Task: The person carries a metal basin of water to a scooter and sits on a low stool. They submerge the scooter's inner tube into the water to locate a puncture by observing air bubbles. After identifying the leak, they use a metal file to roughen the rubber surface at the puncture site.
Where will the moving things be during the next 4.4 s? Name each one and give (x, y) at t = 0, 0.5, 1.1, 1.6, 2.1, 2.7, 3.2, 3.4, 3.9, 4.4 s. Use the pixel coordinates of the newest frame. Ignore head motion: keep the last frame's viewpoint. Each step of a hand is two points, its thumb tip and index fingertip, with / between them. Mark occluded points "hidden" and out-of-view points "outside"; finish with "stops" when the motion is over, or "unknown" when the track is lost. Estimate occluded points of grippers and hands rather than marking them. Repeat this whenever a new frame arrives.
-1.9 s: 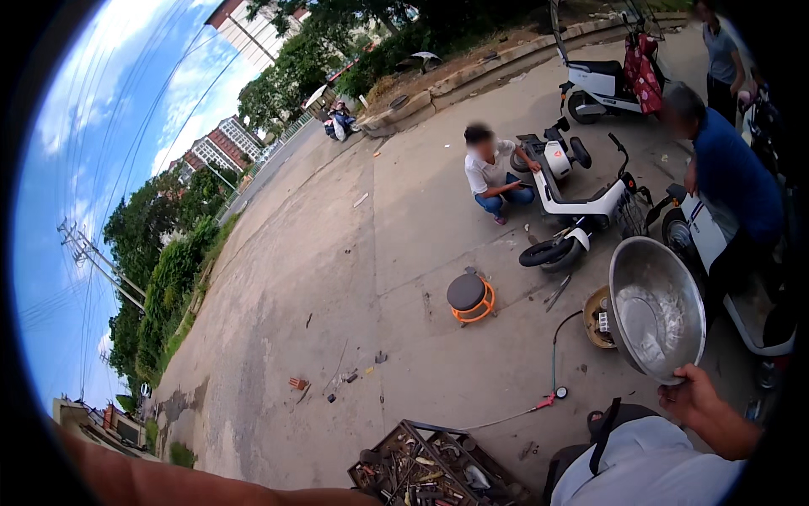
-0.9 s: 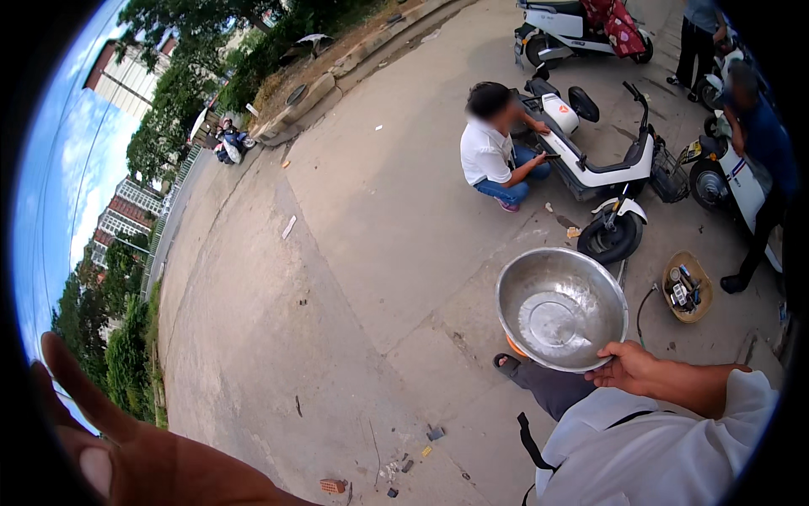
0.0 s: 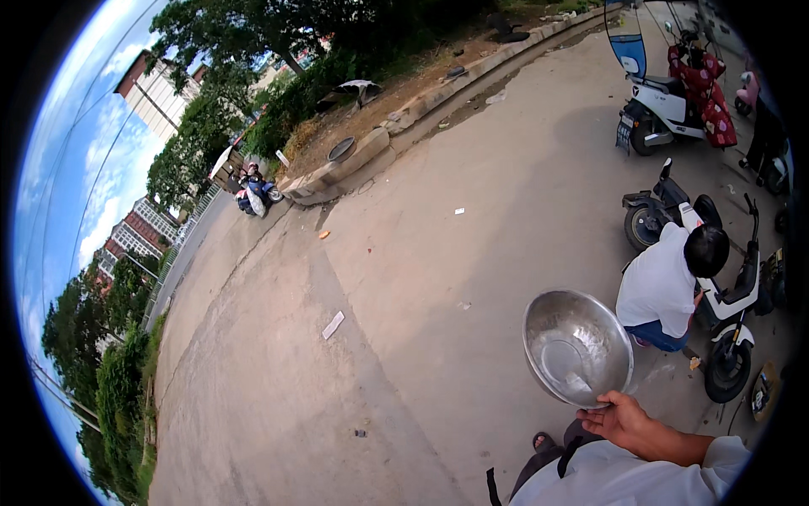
round metal basin: (578, 348) (469, 237) (399, 184) (373, 156) (338, 146) (340, 142) (334, 152) (339, 152) (341, 163) (336, 174)
left hand: (478, 499)/(476, 499) (426, 395)/(427, 395) (388, 342)/(390, 345) (315, 191)/(313, 191) (258, 122)/(251, 117) (313, 193)/(314, 194) (313, 187)/(314, 189) stops
right hand: (599, 398)/(589, 398) (488, 270)/(484, 277) (407, 197)/(408, 205) (376, 164)/(378, 171) (339, 148)/(341, 154) (339, 146)/(340, 150) (336, 154)/(342, 155) (341, 155)/(347, 153) (343, 166)/(349, 161) (335, 177)/(338, 178)

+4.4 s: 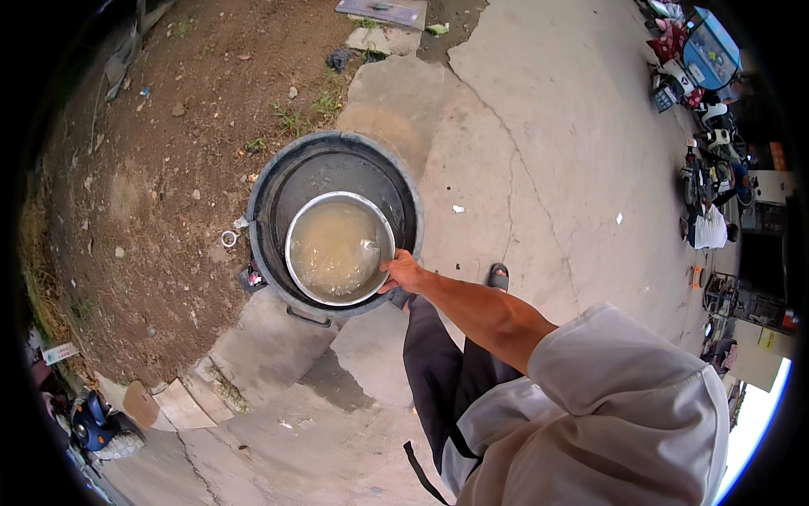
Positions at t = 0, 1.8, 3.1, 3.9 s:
round metal basin: (339, 248) (660, 330) (675, 374) (697, 333)
left hand: (353, 365)/(343, 356) (771, 317)/(773, 307) (669, 269)/(666, 266) (648, 291)/(644, 291)
right hand: (380, 266)/(373, 256) (645, 349)/(642, 344) (669, 380)/(666, 378) (695, 345)/(693, 343)

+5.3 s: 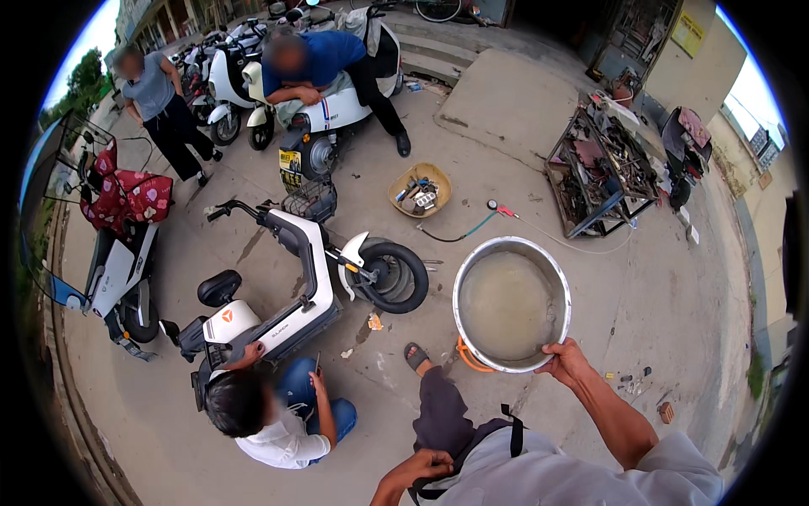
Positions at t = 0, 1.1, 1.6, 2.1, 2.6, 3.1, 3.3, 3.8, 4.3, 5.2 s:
round metal basin: (511, 304) (471, 243) (467, 268) (446, 291) stops
black rubber inner tube: (392, 277) (392, 277) (392, 277) (392, 277) (392, 277) (392, 277) (392, 277) (392, 277) (392, 277) (407, 262)
left hand: (454, 470)/(454, 471) (534, 323)/(533, 327) (486, 302)/(483, 305) (457, 287)/(452, 291) (443, 270)/(440, 273) (431, 266)/(427, 269) (431, 263)/(426, 266) (435, 263)/(430, 263) (428, 288)/(423, 289) (416, 297)/(403, 301)
right hand: (548, 351)/(542, 339) (508, 255)/(503, 256) (500, 274)/(497, 274) (473, 294)/(468, 294) (461, 287)/(462, 288) (514, 215)/(511, 212) (540, 248)/(539, 242) (544, 269)/(546, 266) (540, 286)/(538, 285) (424, 250)/(424, 226)

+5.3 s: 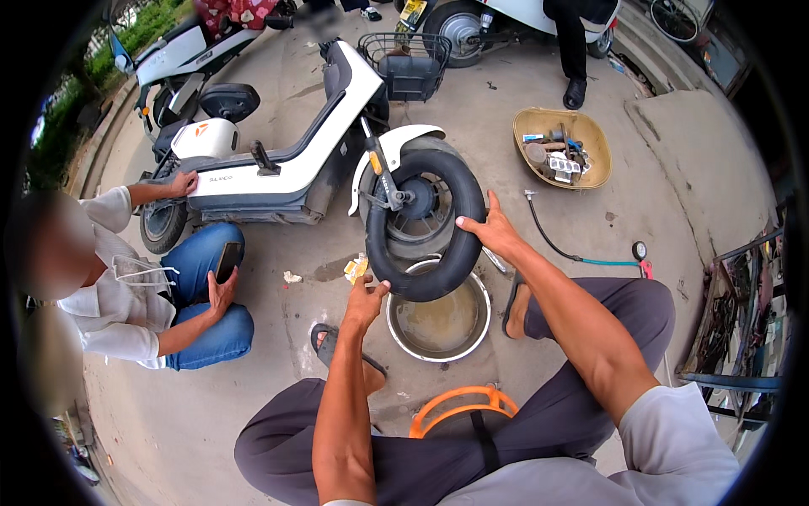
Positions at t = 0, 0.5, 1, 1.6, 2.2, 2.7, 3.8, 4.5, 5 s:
black rubber inner tube: (426, 225) (433, 253) (433, 252) (429, 250) stops
left hand: (389, 284)/(371, 278) (402, 285)/(388, 285) (418, 305)/(397, 295) (421, 313)/(395, 294) (421, 313)/(392, 289) stops
right hand: (460, 224)/(492, 193) (470, 300)/(488, 272) (467, 303)/(481, 275) (469, 301)/(480, 265) stops

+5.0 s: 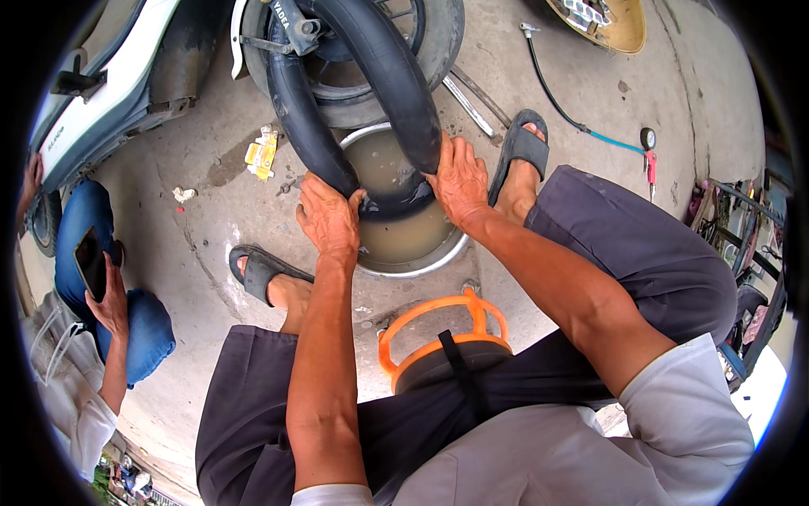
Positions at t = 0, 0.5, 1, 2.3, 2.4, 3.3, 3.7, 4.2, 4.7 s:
black rubber inner tube: (356, 104) (357, 104) (358, 103) (378, 87) (378, 79) (381, 84) (378, 92) (359, 101) (371, 105)
left hand: (360, 195)/(313, 171) (360, 195)/(312, 171) (361, 194)/(314, 171) (320, 139)/(275, 140) (310, 125)/(275, 126) (314, 91)/(268, 79) (308, 113)/(273, 97) (301, 148)/(262, 141) (299, 142)/(275, 134)
right hand: (430, 176)/(443, 130) (429, 177)/(443, 131) (429, 177)/(443, 131) (454, 153)/(488, 100) (456, 141)/(498, 72) (446, 83)/(466, 16) (438, 74)/(441, 12) (427, 92)/(430, 11) (431, 75)/outside

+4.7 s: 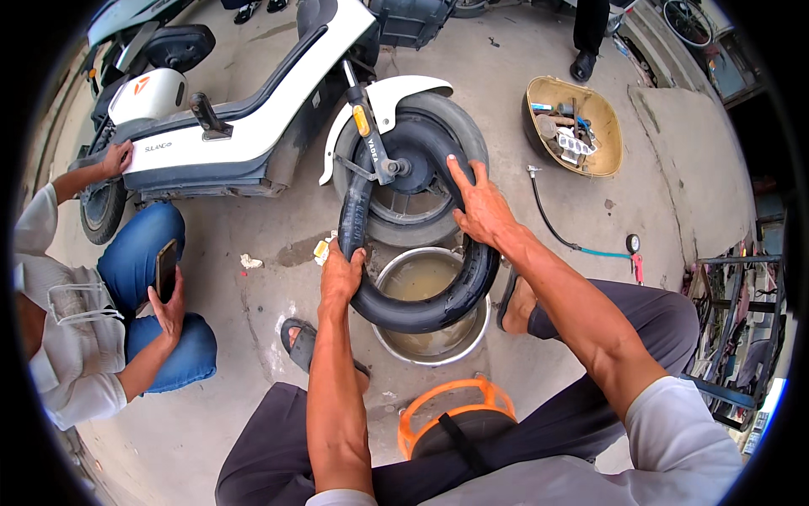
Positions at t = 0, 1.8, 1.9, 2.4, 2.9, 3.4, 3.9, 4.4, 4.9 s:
left hand: (361, 249)/(341, 239) (396, 304)/(364, 284) (396, 305)/(363, 284) stops
right hand: (461, 212)/(455, 156) (452, 290)/(468, 247) stops

